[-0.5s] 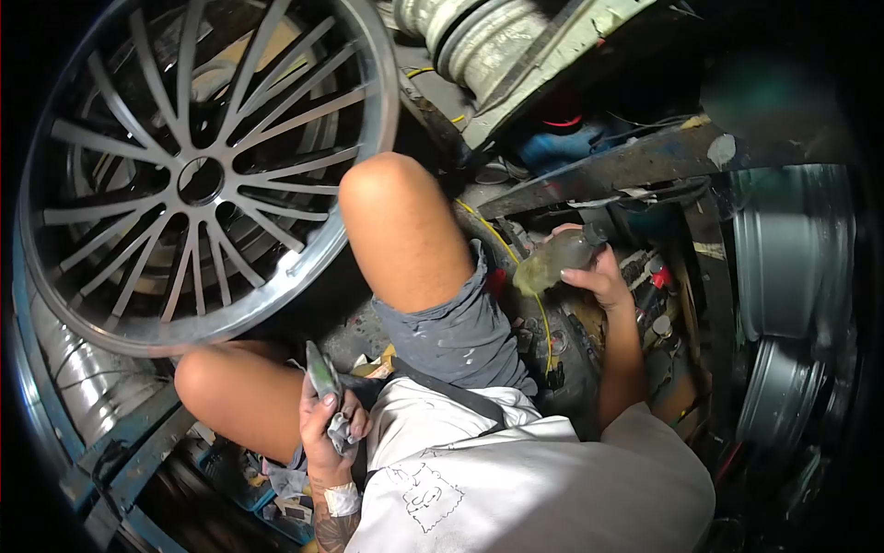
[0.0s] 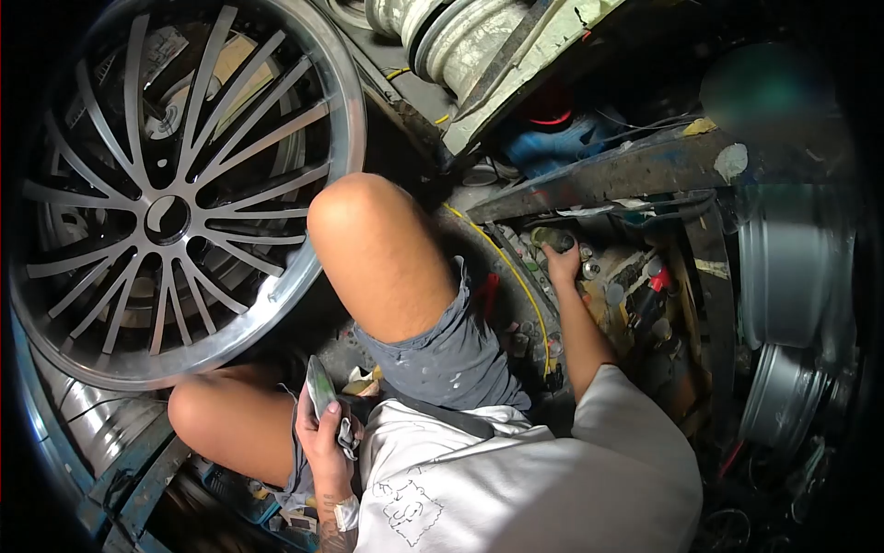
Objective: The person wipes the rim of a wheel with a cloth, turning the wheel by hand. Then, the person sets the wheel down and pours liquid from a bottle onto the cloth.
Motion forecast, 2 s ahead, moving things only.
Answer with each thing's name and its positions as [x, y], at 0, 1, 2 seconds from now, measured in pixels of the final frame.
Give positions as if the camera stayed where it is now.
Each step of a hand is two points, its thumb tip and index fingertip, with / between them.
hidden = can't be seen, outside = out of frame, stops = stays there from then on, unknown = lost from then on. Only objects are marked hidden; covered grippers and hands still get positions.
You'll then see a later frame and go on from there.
grey cloth with green-grey sanding pad: [327, 401] [323, 387] [326, 378]
left hand: [333, 402]/[317, 373] [331, 390]/[312, 362] [331, 386]/[323, 353]
right hand: [542, 242]/[562, 232] [523, 265]/[536, 260] [528, 259]/[535, 264]

